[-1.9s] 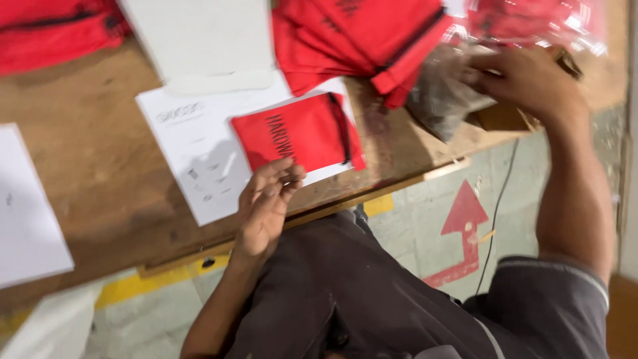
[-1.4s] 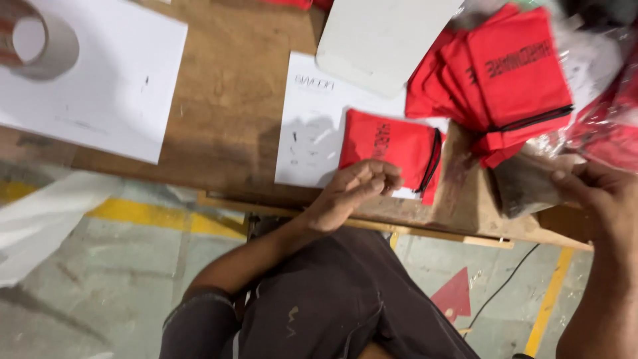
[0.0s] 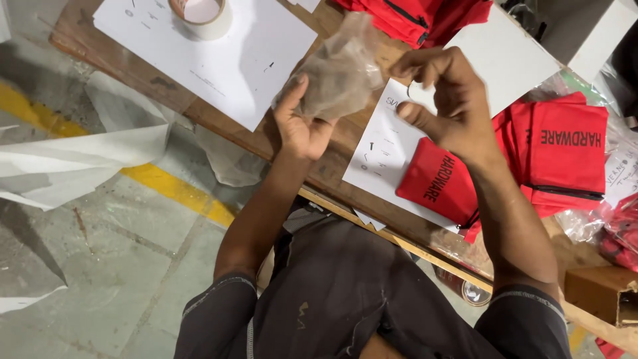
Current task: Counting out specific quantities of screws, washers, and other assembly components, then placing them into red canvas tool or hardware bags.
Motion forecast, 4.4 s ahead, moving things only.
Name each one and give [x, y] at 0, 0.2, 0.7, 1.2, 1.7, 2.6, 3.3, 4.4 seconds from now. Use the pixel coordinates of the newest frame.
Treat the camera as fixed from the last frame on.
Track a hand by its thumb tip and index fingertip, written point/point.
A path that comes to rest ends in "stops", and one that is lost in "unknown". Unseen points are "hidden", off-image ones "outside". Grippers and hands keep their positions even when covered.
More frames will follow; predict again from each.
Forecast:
clear plastic bag of washers: [337, 78] [336, 77] [347, 89] [288, 76] [295, 78] [300, 58] [273, 57] [317, 77]
left hand: [300, 81]/[315, 70] [300, 74]/[314, 59] [302, 86]/[322, 74] [272, 83]/[251, 56] [284, 70]/[272, 54] [298, 48]/[288, 45] [257, 46]/[248, 44] [272, 70]/[301, 50]
right hand: [394, 112]/[421, 85] [372, 125]/[372, 68] [372, 131]/[375, 116] [340, 100]/[340, 80] [337, 107]/[315, 32] [323, 68]/[316, 40] [298, 49]/[304, 54] [289, 14]/[292, 4]

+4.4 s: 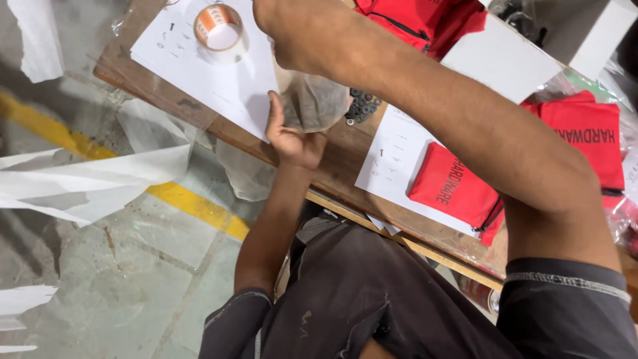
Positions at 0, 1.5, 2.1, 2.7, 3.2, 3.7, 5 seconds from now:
clear plastic bag of washers: [313, 98] [349, 101] [480, 149] outside outside outside outside
left hand: [269, 94]/[297, 72] [302, 102]/[325, 86] [419, 133]/[442, 109] [420, 230]/[449, 195] [414, 216]/[425, 190] [443, 229]/[468, 190] [346, 165]/[348, 167]
right hand: [281, 41]/[283, 31] [401, 107]/[399, 88] [459, 141]/[470, 116] outside outside outside [600, 258]/[631, 259]

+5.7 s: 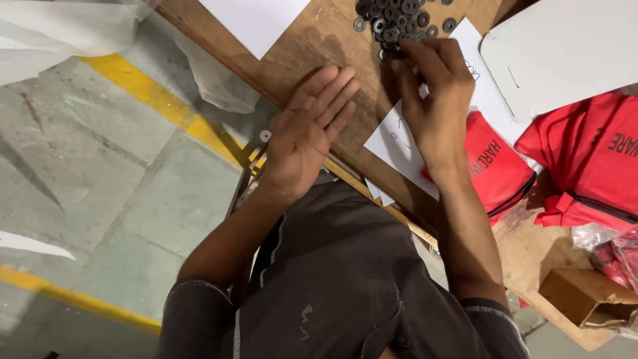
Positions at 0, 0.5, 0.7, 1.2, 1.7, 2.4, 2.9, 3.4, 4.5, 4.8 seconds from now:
black washer: hidden hidden [354, 78] [329, 104] [332, 109] [327, 110] stops
black washer: hidden hidden hidden hidden [346, 82] [327, 97] [313, 109] stops
black washer: hidden hidden hidden hidden hidden hidden hidden [372, 31] [336, 62] [335, 64]
left hand: [309, 98]/[331, 67] [303, 93]/[336, 60] [304, 90]/[338, 60] [269, 75]/[328, 51] [272, 77]/[334, 54] [267, 80]/[331, 55] stops
right hand: [398, 65]/[403, 45] [386, 44]/[388, 32] [367, 85]/[362, 81] [359, 34]/[367, 27] [360, 78]/[355, 66] [343, 97]/[328, 83] [390, 45]/[388, 29] [377, 37]/[380, 30] [361, 30]/[373, 16] [370, 23]/[374, 14]

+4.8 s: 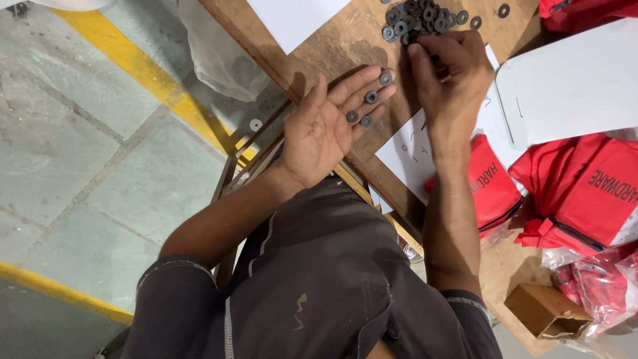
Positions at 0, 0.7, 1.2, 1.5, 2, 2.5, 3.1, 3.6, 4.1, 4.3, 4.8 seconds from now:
black washer: [412, 42] [359, 84] [361, 87] [364, 85] stops
black washer: hidden hidden [415, 50] [365, 102] [348, 100] stops
black washer: hidden hidden hidden hidden hidden [419, 51] [369, 105] [358, 104] stops
black washer: hidden hidden hidden hidden hidden hidden hidden hidden hidden [442, 56] [358, 123]
left hand: [315, 75]/[379, 68] [308, 75]/[374, 67] [312, 78]/[374, 70] [311, 75]/[377, 67] [310, 74]/[377, 68] [308, 73]/[374, 68] [309, 73]/[376, 66] [306, 70]/[375, 67] stops
right hand: [416, 48]/[422, 41] [424, 66]/[423, 55] [418, 52]/[424, 48] [372, 105]/[371, 95] [431, 64]/[436, 46] [425, 52]/[428, 46] [378, 102]/[379, 93] [432, 68]/[435, 53] [433, 57]/[434, 51] [442, 63]/[445, 56] [361, 128]/[369, 114]

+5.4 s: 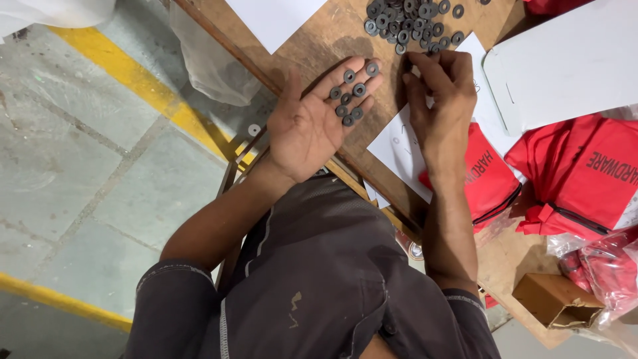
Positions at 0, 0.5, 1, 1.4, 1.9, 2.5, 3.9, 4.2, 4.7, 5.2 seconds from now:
red zippered hardware pouch: [482, 177] [482, 177] [482, 177] [482, 177] [482, 177] [482, 177] [482, 177] [486, 191] [537, 227] [551, 244]
black washer: [357, 113] [356, 115] [359, 116] [361, 117] [370, 123] hidden hidden hidden hidden hidden
black washer: [341, 111] [341, 112] [347, 111] [347, 114] [354, 120] hidden hidden hidden hidden hidden
black washer: [359, 90] [358, 92] [365, 91] [365, 94] [374, 100] hidden hidden hidden hidden hidden
black washer: [372, 69] [371, 70] [378, 70] [378, 73] [387, 80] hidden hidden hidden hidden hidden
black washer: [349, 76] [348, 78] [355, 77] [356, 79] [364, 85] hidden hidden hidden hidden hidden
black washer: [335, 93] [335, 94] [342, 94] [342, 96] [349, 102] hidden hidden hidden hidden hidden
black washer: [346, 99] [345, 100] [352, 99] [352, 102] [360, 108] hidden hidden hidden hidden hidden
black washer: [348, 120] [347, 121] [350, 123] [352, 123] [360, 129] hidden hidden hidden hidden hidden
black washer: hidden [412, 61] [345, 124] [338, 127] [344, 133] [371, 143] hidden hidden hidden hidden
left hand: [286, 68]/[360, 60] [286, 69]/[360, 62] [290, 69]/[368, 61] [291, 71]/[368, 64] [300, 73]/[379, 70] [354, 91]/[412, 98] [451, 212]/[459, 204] [471, 212]/[464, 202] [495, 229]/[490, 223] [498, 225]/[493, 219]
right hand: [412, 74]/[415, 54] [418, 66]/[419, 55] [352, 129]/[353, 122] [399, 118]/[417, 124] [400, 123]/[410, 96] [446, 139]/[415, 104] [503, 253]/[487, 235] [505, 228]/[482, 213] [556, 219]/[486, 199] [479, 270]/[490, 263]

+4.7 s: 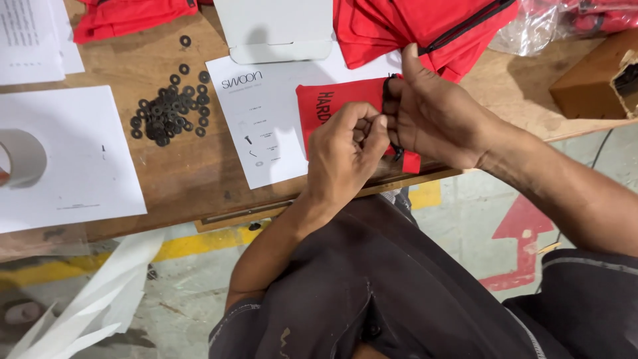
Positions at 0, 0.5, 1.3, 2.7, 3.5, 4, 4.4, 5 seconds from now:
red zippered hardware pouch: [351, 120] [371, 121] [369, 104] [578, 22] [481, 79] stops
black washer: hidden hidden hidden hidden hidden [211, 98] [247, 154] [232, 162]
left hand: [386, 120]/[377, 121] [365, 129]/[359, 127] [385, 148]/[391, 134] [340, 134]/[344, 123] [243, 155]/[240, 142] [211, 167]/[208, 140] [210, 160]/[235, 124] [187, 177]/[216, 129]
right hand: [414, 47]/[363, 101] [412, 167]/[421, 146] [404, 146]/[398, 148] outside [244, 102]/[227, 96] [216, 97]/[208, 92] [229, 142]/[215, 137] [219, 98]/[211, 95]

